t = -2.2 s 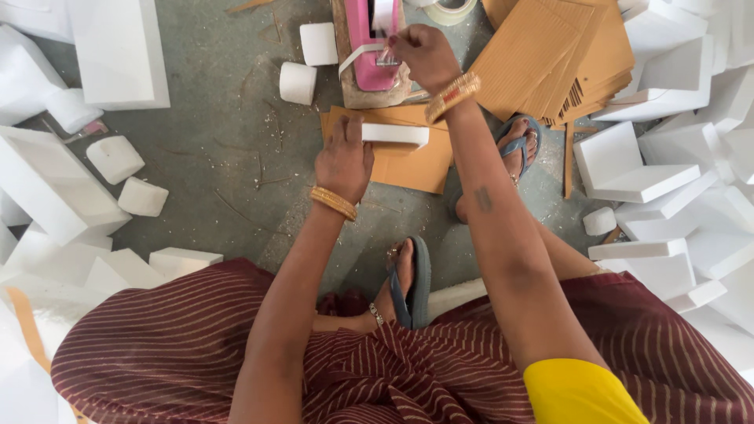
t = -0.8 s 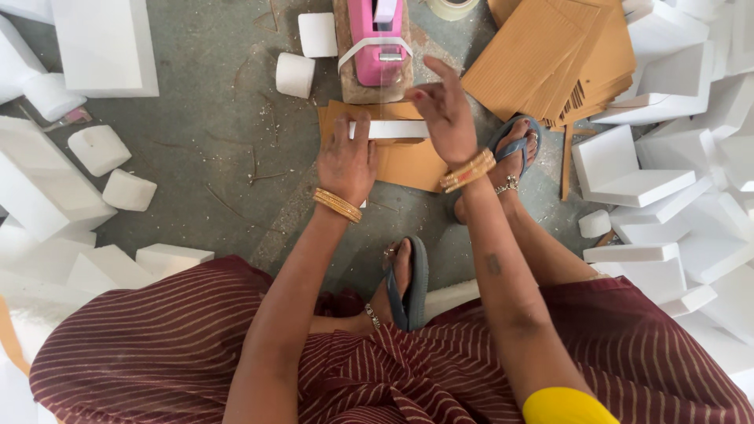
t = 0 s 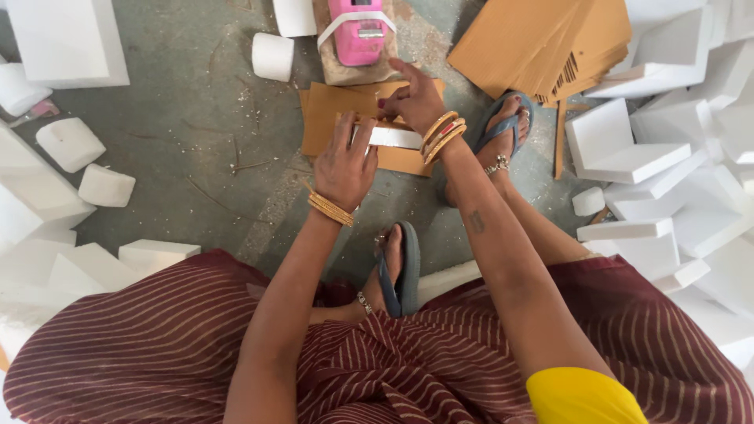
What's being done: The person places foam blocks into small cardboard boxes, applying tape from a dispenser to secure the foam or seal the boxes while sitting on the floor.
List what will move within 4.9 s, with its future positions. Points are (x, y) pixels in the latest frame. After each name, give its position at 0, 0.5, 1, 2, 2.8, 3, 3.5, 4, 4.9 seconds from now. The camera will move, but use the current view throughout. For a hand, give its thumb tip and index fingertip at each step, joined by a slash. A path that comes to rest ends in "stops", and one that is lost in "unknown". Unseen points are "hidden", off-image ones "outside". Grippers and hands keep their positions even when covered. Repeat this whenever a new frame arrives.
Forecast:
white foam corner lined with cardboard: (386, 138) (394, 140) (387, 120) (399, 153) (465, 269) outside hidden hidden hidden
left hand: (374, 149)/(368, 115) (379, 152)/(376, 124) (366, 124)/(357, 92) (354, 145)/(343, 116) (374, 188)/(367, 153) (367, 185)/(357, 155) (360, 190)/(352, 164) (341, 193)/(337, 166) (344, 200)/(342, 174)
right hand: (380, 104)/(391, 60) (387, 119)/(407, 75) (402, 132)/(444, 68) (444, 164)/(451, 131) (503, 242)/(505, 201) (625, 169)/(648, 140) outside (723, 339)/outside outside

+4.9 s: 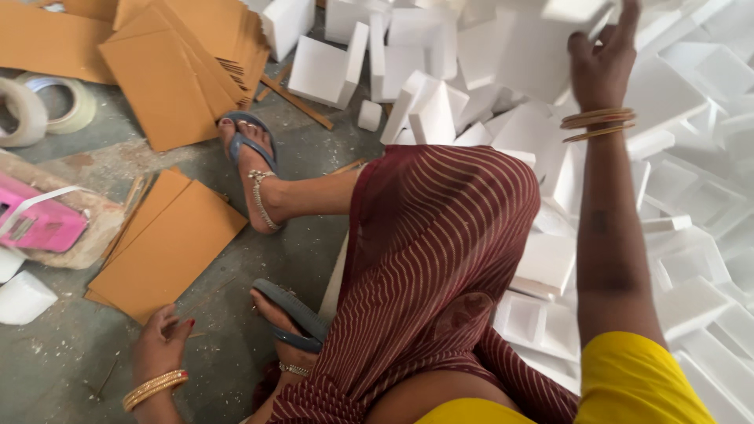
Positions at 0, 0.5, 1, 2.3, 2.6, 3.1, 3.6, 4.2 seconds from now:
white L-shaped foam block: (548, 49) (220, 197) (159, 237) (178, 243) (167, 259) (119, 258) (143, 279) (127, 283)
rectangular brown cardboard sheet: (168, 251) (168, 251) (151, 272) (139, 234) (133, 252) (102, 272) hidden hidden
left hand: (190, 320)/(170, 305) (146, 308)/(111, 296) (147, 307)/(114, 309) (178, 264)/(135, 266) (157, 298)/(123, 297) (138, 305)/(114, 313) (111, 288)/(67, 285) (118, 281)/(68, 274)
right hand: (577, 43)/outside (226, 163)/(186, 129) (166, 249)/(124, 193) (195, 244)/(153, 199) (188, 237)/(172, 207) (153, 251)/(138, 225) (177, 268)/(175, 243) (117, 270)/(81, 246)

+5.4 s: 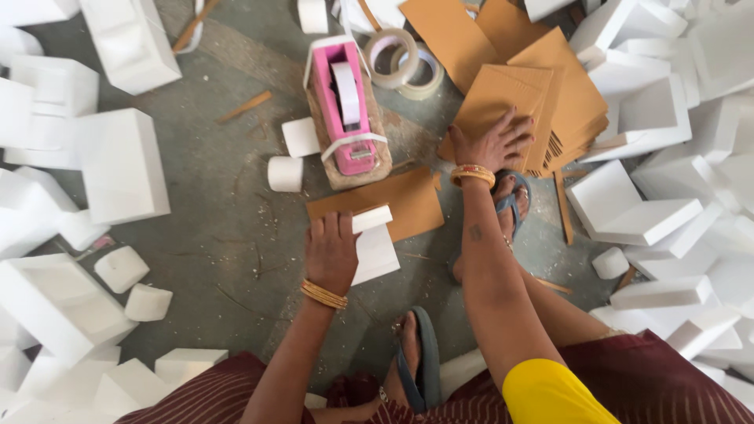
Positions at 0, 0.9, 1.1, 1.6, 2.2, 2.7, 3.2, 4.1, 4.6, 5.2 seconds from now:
white L-shaped foam block: (372, 239) (345, 272) (344, 272) (338, 273) (365, 218) (369, 216) (367, 210) (373, 209) (375, 207) (376, 202)
creased brown cardboard sheet: (492, 112) (375, 240) (372, 244) (370, 244) (367, 265) (359, 260) (360, 254) stops
left hand: (359, 234)/(347, 211) (352, 226)/(344, 206) (350, 224)/(345, 207) (347, 244)/(354, 209) (363, 242)/(348, 212) (347, 235)/(343, 214) (343, 228)/(339, 205) (352, 228)/(344, 205) (354, 225)/(349, 204) (354, 220)/(350, 198)
right hand: (450, 130)/(518, 105) (360, 282)/(392, 216) (363, 273)/(388, 220) (385, 239)/(392, 217) (373, 236)/(397, 204) (366, 233)/(376, 188) (364, 226)/(374, 196) (371, 223)/(384, 197) (380, 142)/(374, 140) (378, 230)/(379, 229)

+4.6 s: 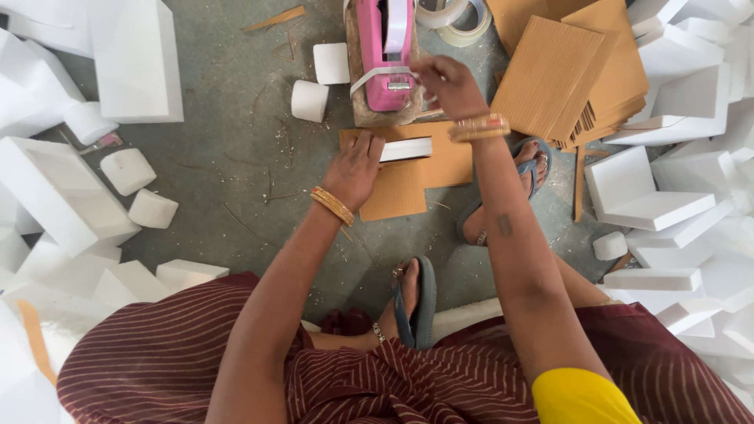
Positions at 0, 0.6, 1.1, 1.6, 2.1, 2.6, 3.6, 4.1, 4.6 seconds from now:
white L-shaped foam block: (404, 151) (406, 145) (405, 145) (406, 152) (400, 155) (409, 173) (412, 170) (412, 160) (393, 157)
creased brown cardboard sheet: (394, 186) (388, 186) (392, 184) (392, 189) (393, 193) (398, 201) (400, 199) (395, 196) (394, 192)
left hand: (379, 166)/(378, 143) (379, 162)/(380, 137) (378, 161)/(383, 137) (374, 164)/(379, 144) (375, 168)/(384, 147) (379, 180)/(389, 160) (385, 178)/(389, 156) (385, 173)/(389, 149) (376, 173)/(367, 148)
right hand: (423, 81)/(415, 79) (401, 176)/(401, 176) (399, 165)/(435, 148) (425, 129)/(439, 92) (394, 121)/(417, 71) (397, 151)/(403, 106) (439, 169)/(446, 148) (393, 178)/(430, 124) (399, 180)/(423, 151)

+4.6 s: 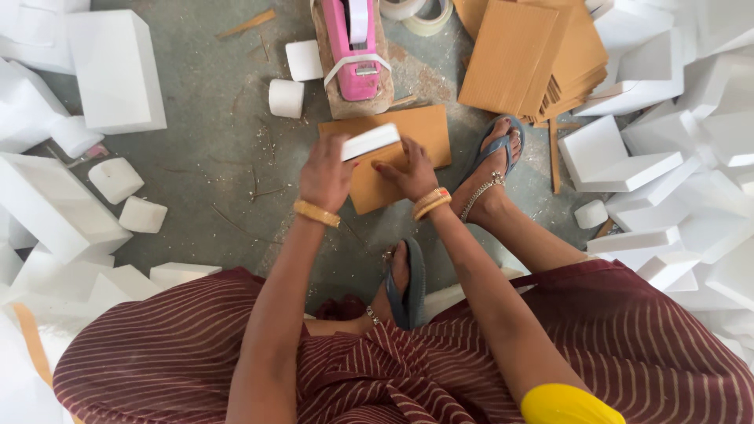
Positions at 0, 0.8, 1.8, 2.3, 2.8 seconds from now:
white L-shaped foam block: (371, 145) (368, 143) (369, 130) (369, 124) (375, 128)
creased brown cardboard sheet: (375, 179) (365, 170) (367, 165) (368, 158) (361, 165)
left hand: (355, 161)/(343, 136) (396, 206)/(389, 192) (356, 144)/(341, 106) (349, 141)/(339, 117) (357, 142)/(349, 119)
right hand: (380, 169)/(401, 139) (384, 150)/(379, 121) (381, 141)/(386, 107) (385, 54)/(379, 58) (381, 165)/(380, 162)

